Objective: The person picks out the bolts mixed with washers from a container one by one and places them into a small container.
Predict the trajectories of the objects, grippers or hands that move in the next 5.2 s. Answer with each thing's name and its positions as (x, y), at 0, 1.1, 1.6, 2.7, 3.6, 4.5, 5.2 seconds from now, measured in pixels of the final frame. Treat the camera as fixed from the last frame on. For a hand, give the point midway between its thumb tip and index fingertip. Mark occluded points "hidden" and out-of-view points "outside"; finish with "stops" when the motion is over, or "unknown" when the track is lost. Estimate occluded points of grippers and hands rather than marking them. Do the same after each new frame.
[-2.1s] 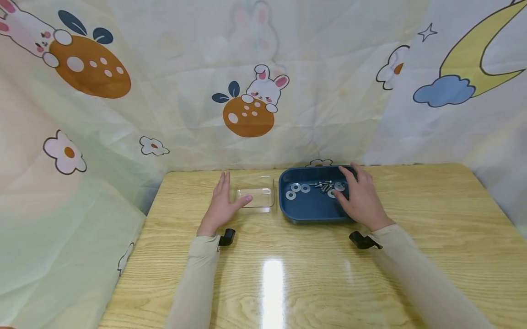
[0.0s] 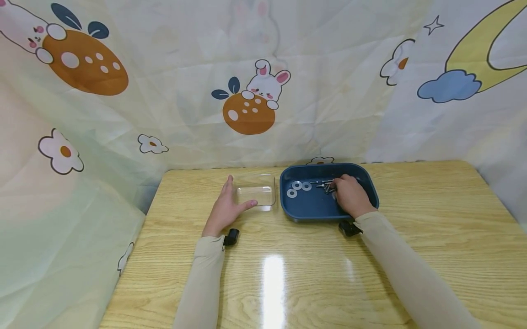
silver hex bolt: (328, 188) (329, 185) (326, 183) (314, 185) (297, 187) (282, 190) (273, 191)
right hand: (338, 190) (337, 185) (332, 183) (314, 184) (298, 188) (283, 190) (275, 192)

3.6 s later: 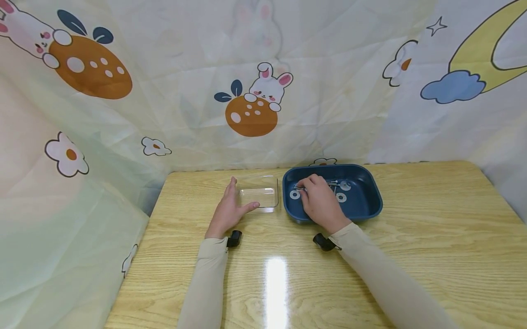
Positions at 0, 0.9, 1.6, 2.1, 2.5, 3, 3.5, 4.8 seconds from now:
silver hex bolt: (300, 188) (285, 191) (276, 193) (272, 197) (270, 198) (271, 200) (267, 206) (267, 206)
right hand: (300, 189) (286, 192) (277, 194) (272, 198) (271, 200) (271, 201) (271, 201) (297, 192)

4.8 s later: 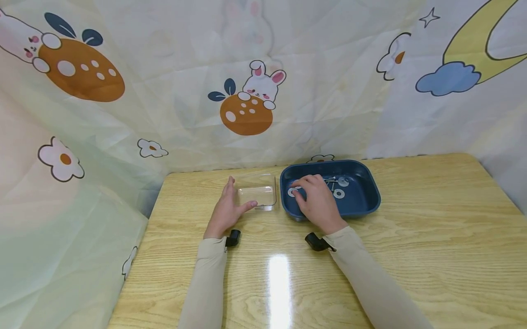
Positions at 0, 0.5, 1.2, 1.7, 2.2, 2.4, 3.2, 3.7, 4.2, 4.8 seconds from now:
right hand: (294, 190) (306, 188) (320, 186) (330, 186) (332, 188) (332, 189) (332, 192) (330, 194) (330, 194) (330, 189)

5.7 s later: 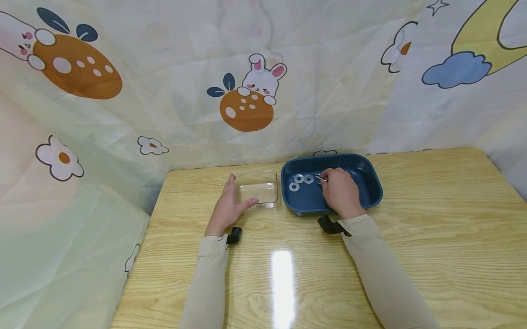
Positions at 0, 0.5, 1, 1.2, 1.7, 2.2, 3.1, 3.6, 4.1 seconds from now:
silver hex bolt: (321, 179) (314, 178) (308, 178) (304, 179) (294, 182) (287, 185) (277, 189) (273, 192) (269, 195)
right hand: (325, 179) (319, 178) (312, 179) (308, 180) (298, 184) (289, 186) (279, 190) (276, 194) (272, 196)

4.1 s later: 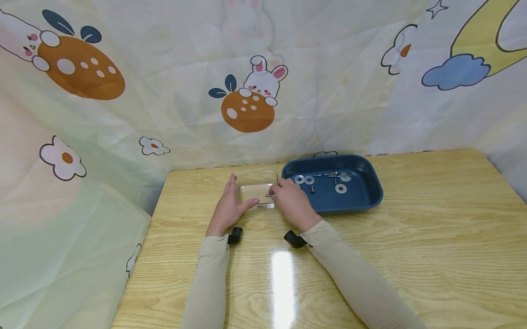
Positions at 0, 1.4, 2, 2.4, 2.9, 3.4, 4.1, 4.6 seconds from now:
silver hex bolt: (270, 196) (244, 190) stops
right hand: (273, 197) (273, 197) (283, 192) (290, 191) (298, 188) (306, 187) (310, 187) (312, 188)

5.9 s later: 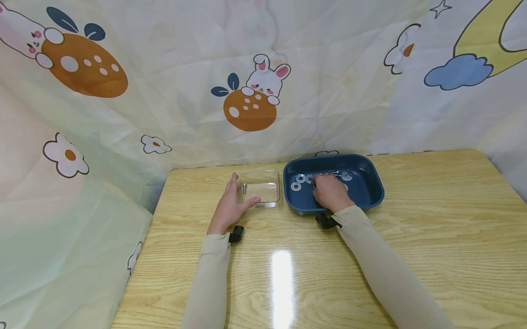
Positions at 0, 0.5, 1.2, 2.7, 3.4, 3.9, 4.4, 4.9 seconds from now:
silver hex bolt: (314, 186) (314, 185) (313, 182) (306, 180) (296, 183) (288, 184) (284, 185) (280, 188)
right hand: (316, 188) (316, 186) (315, 182) (303, 180) (293, 182) (287, 184) (282, 185) (278, 187)

